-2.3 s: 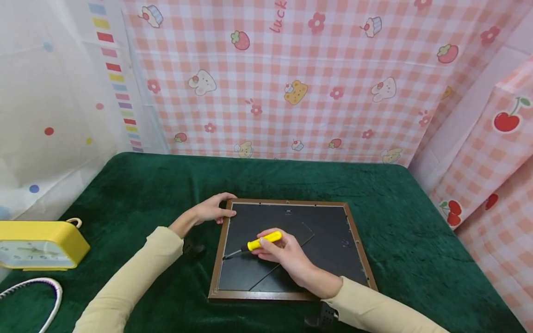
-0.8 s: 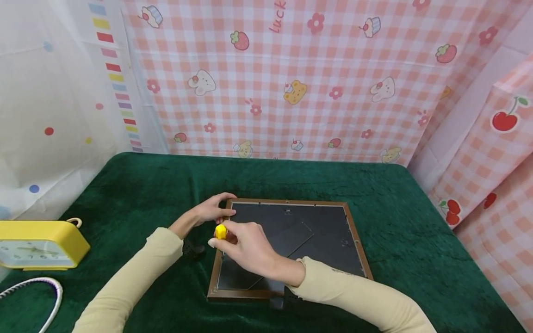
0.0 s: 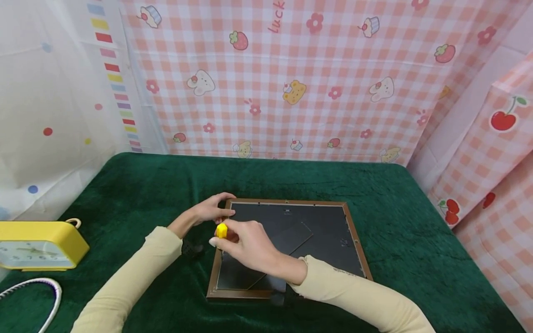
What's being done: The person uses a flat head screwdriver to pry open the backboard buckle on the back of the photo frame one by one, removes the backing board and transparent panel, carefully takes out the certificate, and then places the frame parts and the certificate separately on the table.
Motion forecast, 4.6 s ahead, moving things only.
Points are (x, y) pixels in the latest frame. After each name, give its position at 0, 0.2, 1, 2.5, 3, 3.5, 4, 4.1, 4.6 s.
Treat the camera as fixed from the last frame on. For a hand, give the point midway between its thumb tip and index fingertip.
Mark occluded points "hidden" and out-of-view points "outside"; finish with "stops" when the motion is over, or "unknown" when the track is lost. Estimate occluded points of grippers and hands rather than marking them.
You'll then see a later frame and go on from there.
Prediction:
yellow-handled screwdriver: (222, 234) (227, 233) (260, 202) (390, 215) (404, 233) (412, 251) (412, 255) (419, 254) (419, 254)
right hand: (216, 237) (223, 235) (259, 198) (395, 207) (409, 225) (417, 243) (414, 240) (407, 235) (326, 226)

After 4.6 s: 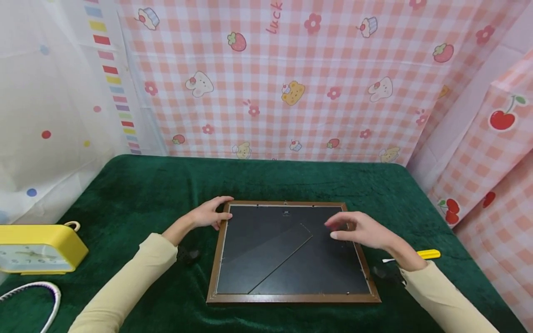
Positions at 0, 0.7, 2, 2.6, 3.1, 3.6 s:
black backing board: (289, 249) (289, 249) (291, 245) (297, 247) stops
right hand: (326, 226) (289, 237) (290, 236) (295, 235) (300, 231) (348, 207)

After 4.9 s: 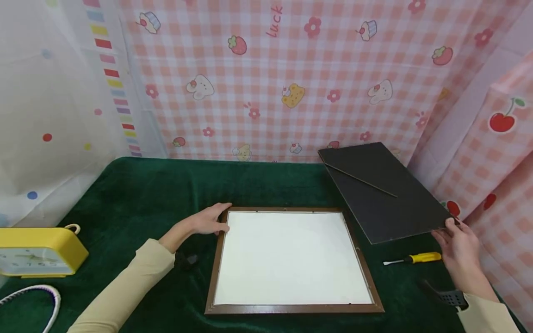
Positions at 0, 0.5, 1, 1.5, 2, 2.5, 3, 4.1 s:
black backing board: (383, 190) (393, 200) stops
right hand: (436, 213) (439, 225) (436, 225) (433, 226) (428, 217) (343, 217) (291, 265) (222, 302)

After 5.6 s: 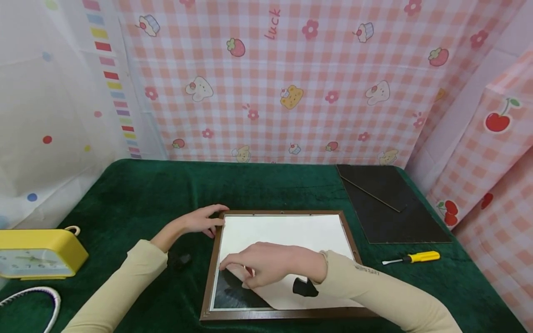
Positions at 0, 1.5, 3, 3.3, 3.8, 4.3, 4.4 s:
pink-bordered certificate: (288, 240) (383, 222) (309, 169) (292, 173) (281, 180) (278, 185) (278, 185)
right hand: (233, 272) (424, 200) (356, 181) (336, 182) (323, 186) stops

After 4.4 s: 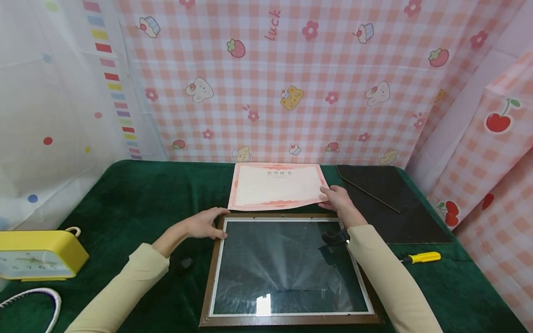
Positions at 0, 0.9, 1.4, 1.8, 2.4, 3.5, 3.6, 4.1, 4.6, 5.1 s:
transparent panel: (287, 265) (287, 265) (287, 265) (287, 265) (287, 265) (289, 257) (289, 256) (292, 250) (311, 258) (352, 231)
left hand: (229, 221) (229, 219) (229, 214) (226, 214) (225, 207) (229, 208) (229, 208) (229, 212) stops
right hand: (322, 187) (309, 188) (255, 284) (249, 316) (248, 315) (215, 297) (215, 297) (218, 277) (260, 230) (321, 188)

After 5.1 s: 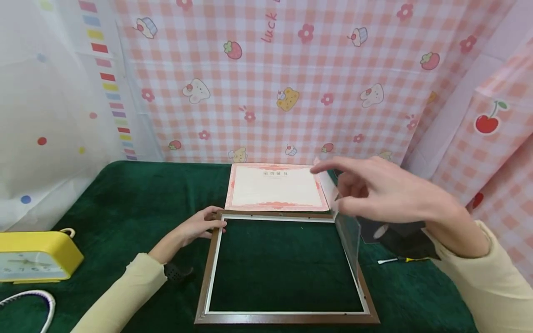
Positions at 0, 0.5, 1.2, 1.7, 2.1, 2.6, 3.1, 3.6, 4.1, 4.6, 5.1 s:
transparent panel: (346, 227) (394, 225) (366, 205) (352, 191) (331, 189) (264, 188) (206, 188) (182, 189) (173, 190) (168, 190) (168, 190)
left hand: (226, 215) (226, 216) (222, 217) (219, 244) (214, 278) (214, 287) stops
right hand: (317, 186) (405, 151) (449, 142) (415, 168) (379, 179) (319, 178) (265, 175) (235, 179) (223, 184) (218, 184) (218, 182)

